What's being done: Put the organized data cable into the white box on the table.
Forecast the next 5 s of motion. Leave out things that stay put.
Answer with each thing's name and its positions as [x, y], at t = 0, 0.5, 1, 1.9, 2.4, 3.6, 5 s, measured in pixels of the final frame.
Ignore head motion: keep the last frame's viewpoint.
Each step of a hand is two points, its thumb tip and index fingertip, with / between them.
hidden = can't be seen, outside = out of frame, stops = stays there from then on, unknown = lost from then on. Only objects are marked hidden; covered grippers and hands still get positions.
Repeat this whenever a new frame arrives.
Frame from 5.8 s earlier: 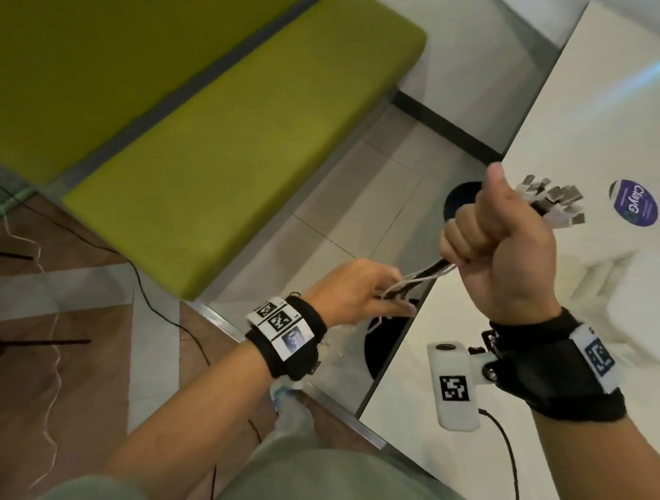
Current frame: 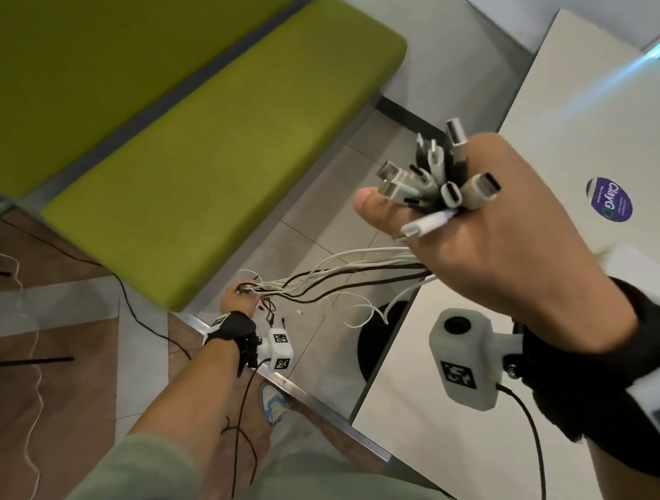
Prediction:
bundle of white and black data cables: [382, 268] [385, 261] [376, 254] [389, 254] [396, 262] [409, 275] [421, 265]
left hand: [259, 297]/[256, 284] [263, 280]/[258, 268] [216, 255]/[220, 251] [246, 277]/[219, 284] [226, 296]/[227, 288] [388, 240]/[404, 245] [418, 245]/[436, 242]
right hand: [362, 192]/[434, 230] [390, 187]/[453, 215] [403, 190]/[454, 218] [435, 169]/[474, 206] [418, 177]/[460, 211] [398, 211]/[428, 236] [389, 164]/[440, 222]

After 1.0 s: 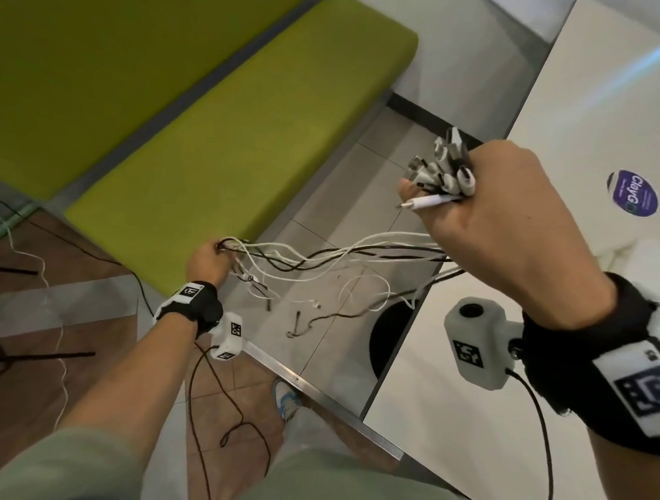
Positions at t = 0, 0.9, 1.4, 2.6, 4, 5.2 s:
bundle of white and black data cables: [387, 250] [399, 250] [407, 258] [420, 270] [431, 260] [407, 273]
left hand: [229, 252]/[233, 249] [258, 275]/[232, 281] [239, 294]/[240, 285] [398, 236]/[414, 240] [428, 240]/[447, 237] [336, 275]/[313, 296]
right hand: [412, 183]/[464, 211] [445, 162]/[485, 199] [428, 170]/[471, 205] [408, 205]/[438, 230] [398, 157]/[449, 214] [386, 188]/[446, 226]

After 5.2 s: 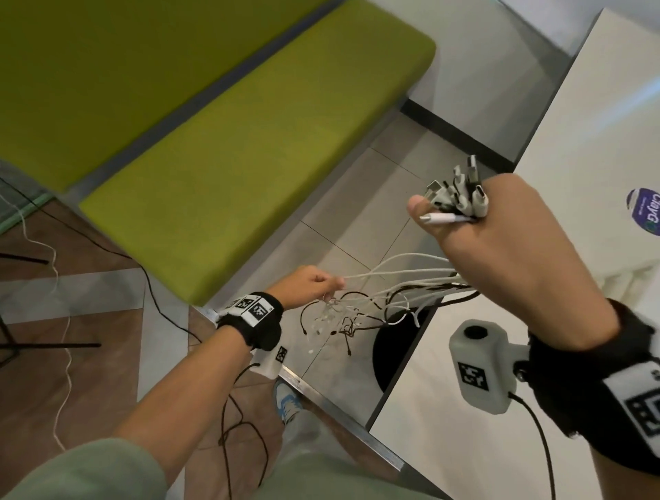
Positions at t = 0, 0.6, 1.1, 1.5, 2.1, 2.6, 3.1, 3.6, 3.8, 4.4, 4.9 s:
bundle of white and black data cables: [425, 286] [397, 287] [425, 282] [426, 291] [407, 274] [443, 285] [410, 290] [393, 275] [393, 273] [391, 280] [394, 283]
left hand: [349, 281]/[324, 302] [309, 270]/[310, 281] [292, 281]/[284, 296] [263, 290]/[267, 305] [255, 264]/[253, 266] [244, 282]/[240, 289] [368, 286]/[377, 280] [373, 288]/[381, 284] [339, 267]/[340, 273] [233, 291]/[226, 302] [220, 297]/[217, 303]
right hand: [414, 200]/[476, 243] [400, 234]/[444, 259] [423, 211]/[476, 247] [429, 212]/[476, 247] [421, 209]/[466, 238] [448, 191]/[493, 225] [390, 187]/[419, 213] [387, 188]/[417, 208] [390, 188]/[421, 212] [408, 193]/[438, 215] [429, 186]/[460, 214]

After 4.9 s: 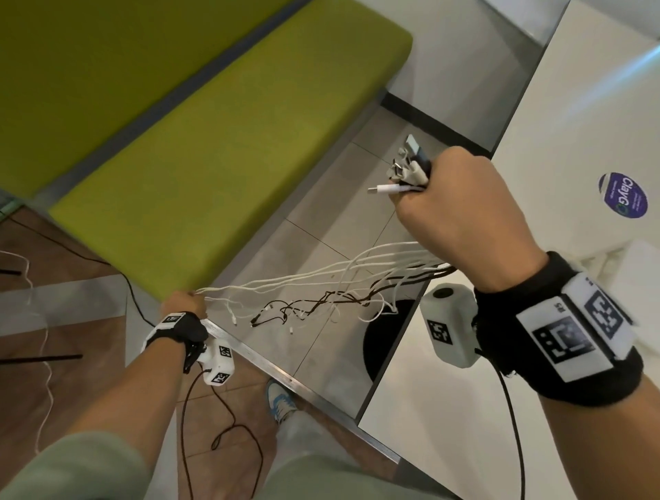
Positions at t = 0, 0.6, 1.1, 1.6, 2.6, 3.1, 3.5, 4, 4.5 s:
bundle of white and black data cables: [376, 275] [403, 269] [405, 260] [403, 272] [373, 286] [464, 371] outside outside [606, 474]
left hand: [203, 299]/[200, 305] [204, 283]/[204, 301] [212, 297]/[217, 294] [232, 315]/[229, 288] [406, 264]/[409, 228] [480, 350]/[502, 348] [629, 462]/[601, 442] [552, 476]/[518, 455] [541, 405]/[504, 398]
right hand: [403, 175]/[433, 202] [425, 167]/[447, 191] [418, 166]/[441, 191] [407, 172]/[432, 197] [373, 208]/[373, 239] [482, 279]/[507, 337] outside outside outside

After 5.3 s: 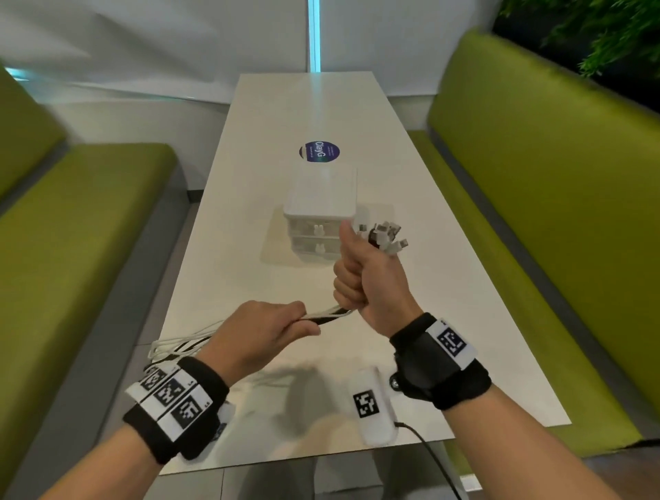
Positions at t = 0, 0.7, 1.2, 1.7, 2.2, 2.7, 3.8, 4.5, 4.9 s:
bundle of white and black data cables: [330, 314] [332, 295] [327, 334] [320, 341] [310, 339] [315, 329] [323, 319] [335, 323] [341, 336]
left hand: [314, 329]/[291, 330] [321, 313]/[305, 326] [322, 340]/[294, 337] [301, 340]/[280, 344] [308, 337]/[287, 343] [329, 340]/[326, 285] [318, 300]/[316, 326] [334, 322]/[319, 326] [338, 333]/[295, 365]
right hand: [339, 222]/[368, 266] [299, 297]/[324, 332] [292, 377]/[333, 362] [314, 367]/[322, 374] [306, 369]/[306, 373] [313, 351]/[314, 369] [314, 261]/[323, 308] [317, 276]/[309, 287] [337, 269]/[346, 306]

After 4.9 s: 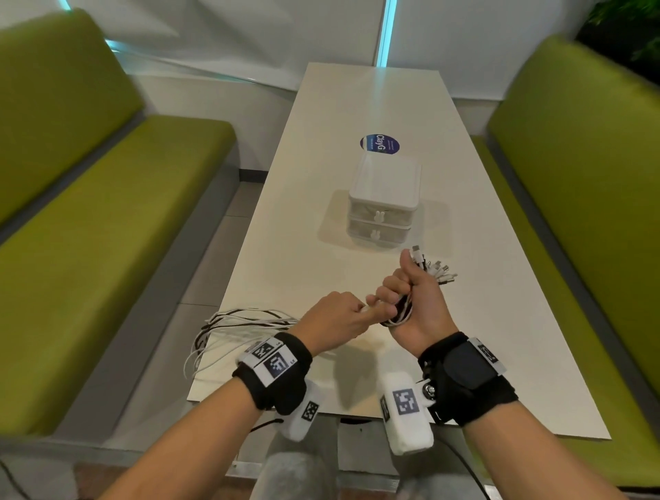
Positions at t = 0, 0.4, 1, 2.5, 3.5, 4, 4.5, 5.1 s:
bundle of white and black data cables: [400, 311] [379, 320] [372, 311] [383, 290] [389, 302] [397, 297] [390, 299] [386, 326]
left hand: [399, 308]/[352, 331] [366, 329]/[329, 337] [344, 302]/[298, 299] [343, 268]/[324, 287] [369, 273]/[360, 293] [393, 297]/[391, 303] [395, 314]/[393, 279] [364, 343]/[332, 343]
right hand: [403, 251]/[410, 285] [410, 251]/[429, 286] [384, 284]/[399, 302] [373, 292]/[384, 308] [391, 249]/[390, 283] [367, 261]/[366, 279] [394, 258]/[394, 278] [390, 258]/[404, 281]

